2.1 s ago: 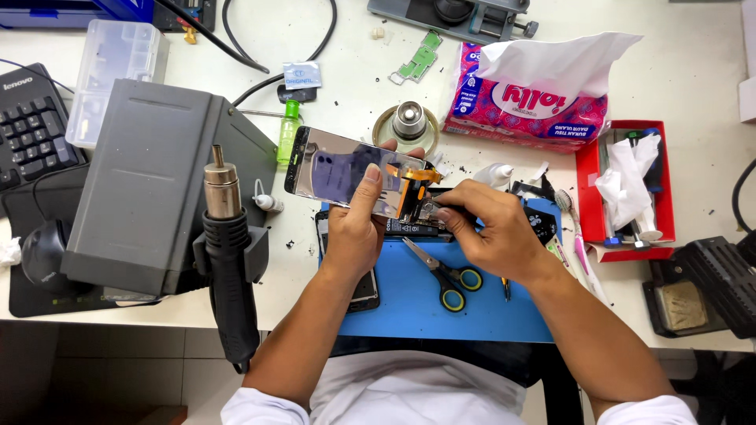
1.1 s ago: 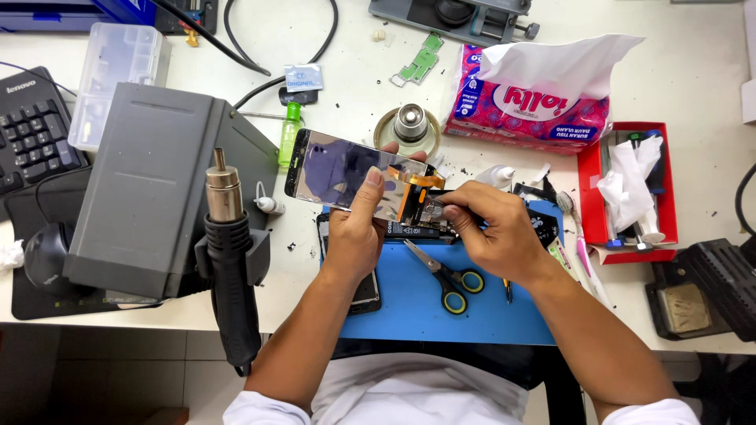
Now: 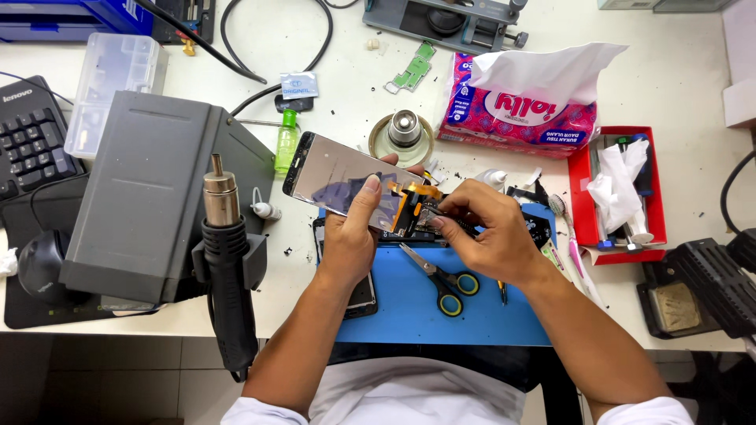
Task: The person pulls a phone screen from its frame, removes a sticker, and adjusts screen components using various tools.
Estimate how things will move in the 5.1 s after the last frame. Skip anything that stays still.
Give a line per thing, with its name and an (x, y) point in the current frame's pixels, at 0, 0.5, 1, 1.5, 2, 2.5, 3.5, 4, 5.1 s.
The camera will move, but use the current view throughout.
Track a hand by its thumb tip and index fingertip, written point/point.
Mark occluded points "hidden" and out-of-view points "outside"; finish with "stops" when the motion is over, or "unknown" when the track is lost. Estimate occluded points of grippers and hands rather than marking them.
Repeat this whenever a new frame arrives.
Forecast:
left hand: (375, 182)/(389, 152) (366, 187)/(374, 162) (376, 181)/(391, 155) (375, 180)/(395, 154) (373, 175)/(383, 154) (377, 177)/(384, 155) (374, 179)/(391, 154) (370, 183)/(388, 157) (365, 181)/(383, 156)
right hand: (436, 211)/(438, 211) (441, 206)/(433, 213) (440, 207)/(430, 218) (435, 212)/(439, 209) (445, 203)/(430, 213) (439, 208)/(434, 205) (445, 206)/(429, 211) (451, 206)/(433, 215) (443, 204)/(438, 203)

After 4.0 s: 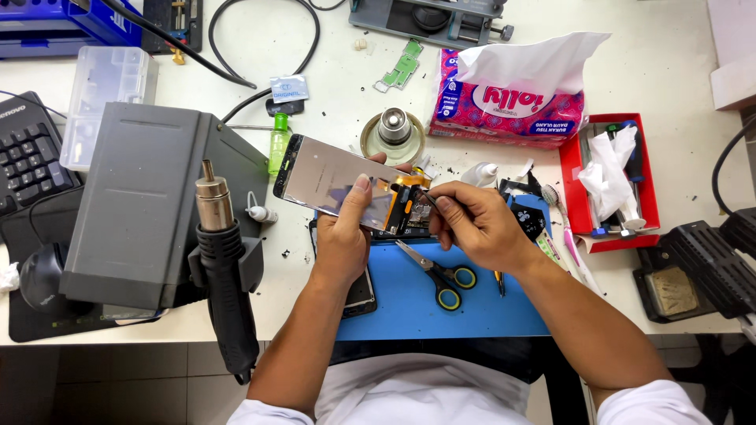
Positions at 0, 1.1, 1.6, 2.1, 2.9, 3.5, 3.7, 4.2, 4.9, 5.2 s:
right hand: (443, 201)/(425, 211) (435, 199)/(429, 198) (434, 199)/(430, 204) (427, 201)/(425, 199) (431, 205)/(430, 210) (431, 195)/(431, 212) (435, 202)/(436, 217) (429, 205)/(434, 203) stops

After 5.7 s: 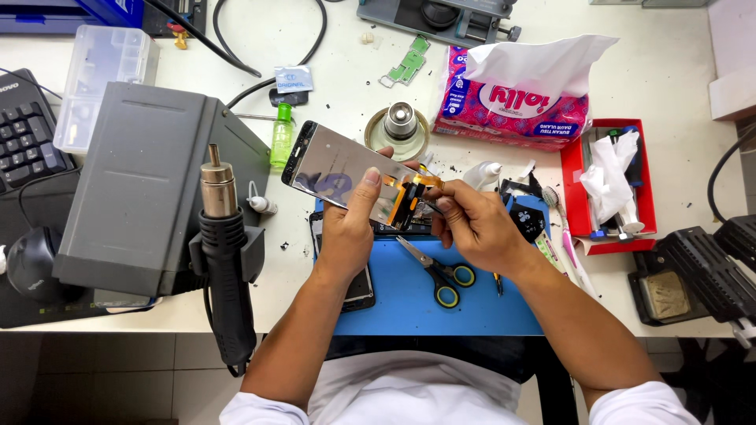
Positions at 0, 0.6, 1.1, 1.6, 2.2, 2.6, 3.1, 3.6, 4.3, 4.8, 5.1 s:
phone screen with orange flex cables: (350, 176) (348, 176) (350, 178) (371, 181) (366, 179) (365, 178) (372, 179) (411, 187) (404, 235) (396, 237) (396, 237)
black tweezers: (441, 210) (466, 202) (468, 196) (471, 210) (473, 195) (452, 221) (456, 226) (497, 214) (471, 232) (464, 247) (455, 245)
left hand: (359, 172)/(375, 148) (358, 177)/(374, 151) (369, 174)/(383, 149) (407, 179)/(412, 152) (388, 177)/(401, 155) (384, 177)/(400, 149) (400, 174)/(406, 160) (431, 270)/(426, 264) (406, 245)/(411, 234) (476, 256)/(483, 226) (463, 245)/(480, 229)
right hand: (442, 198)/(430, 213) (446, 187)/(434, 189) (447, 178)/(439, 179) (443, 197)/(443, 199) (453, 184)/(438, 195) (419, 225)/(421, 231) (428, 213)/(431, 224) (471, 210)/(466, 213) (450, 242)/(449, 230) (478, 233)/(453, 224) (481, 225)/(476, 208)

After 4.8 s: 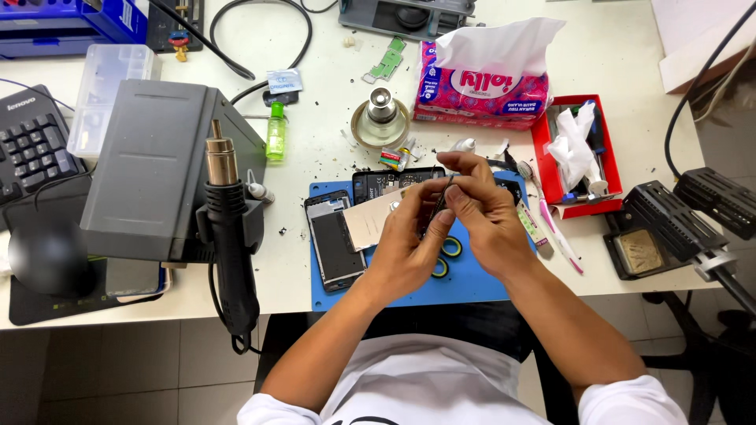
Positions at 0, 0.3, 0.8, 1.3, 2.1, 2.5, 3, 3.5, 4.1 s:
black tweezers: (439, 202) (432, 204) (424, 210) (422, 210) (422, 209) (432, 212) hidden hidden hidden
left hand: (449, 206)/(454, 181) (438, 201)/(453, 187) (438, 202)/(450, 204) (433, 198)/(449, 209) (430, 198)/(440, 206) (429, 220)/(432, 211) (429, 251)/(432, 247) (430, 270)/(424, 279) (424, 281)/(424, 287)
right hand: (451, 188)/(429, 183) (454, 185)/(449, 170) (456, 185)/(445, 185) (458, 188)/(446, 188) (449, 193)/(439, 188) (447, 207)/(439, 208) (450, 234)/(469, 250) (452, 254)/(471, 261) (460, 258)/(480, 269)

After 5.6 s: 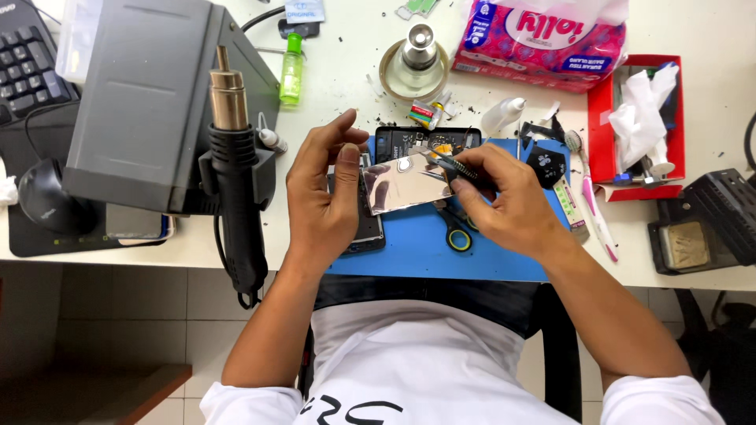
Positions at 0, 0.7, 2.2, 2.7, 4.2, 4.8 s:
phone screen with orange flex cables: (411, 183) (398, 183) (442, 162) (424, 162) (417, 180) (418, 180)
black tweezers: (467, 175) (394, 208) (469, 209) (567, 165) (451, 120) (451, 123)
left hand: (346, 149)/(353, 111) (321, 167)/(329, 132) (409, 154)/(433, 155) (392, 126)/(410, 131) (421, 125)/(434, 136) (429, 118)/(450, 128)
right hand: (454, 179)/(453, 166) (419, 207)/(423, 190) (438, 212)/(473, 164) (518, 162)/(508, 145) (462, 124)/(459, 117) (460, 126)/(458, 122)

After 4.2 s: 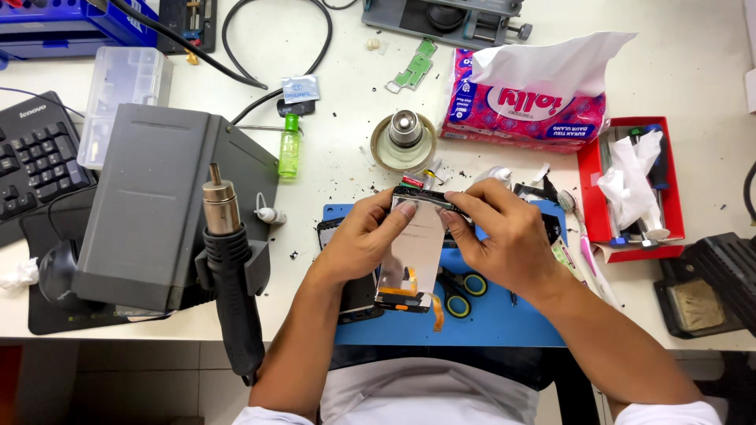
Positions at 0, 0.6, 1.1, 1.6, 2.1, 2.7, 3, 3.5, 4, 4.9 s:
phone screen with orange flex cables: (412, 249) (411, 251) (413, 254) (412, 256) (414, 254) (415, 256) (413, 261) (407, 270) stops
black tweezers: (437, 202) (439, 202) (440, 205) (441, 209) (439, 206) (437, 207) (440, 209) (438, 217) (444, 216) (454, 216)
left hand: (409, 206)/(423, 214) (415, 203)/(437, 210) (415, 211)/(435, 216) (411, 214)/(429, 222) (413, 211)/(429, 221) (409, 215)/(426, 225) (409, 216)/(423, 230) (411, 228)/(418, 243) stops
right hand: (448, 207)/(445, 199) (447, 206)/(445, 201) (445, 208)/(441, 203) (445, 211)/(441, 207) (441, 210)/(436, 206) (442, 212)/(438, 209) (444, 213)/(439, 201) (449, 218)/(442, 216) (444, 220)/(437, 212) (449, 206)/(435, 217)

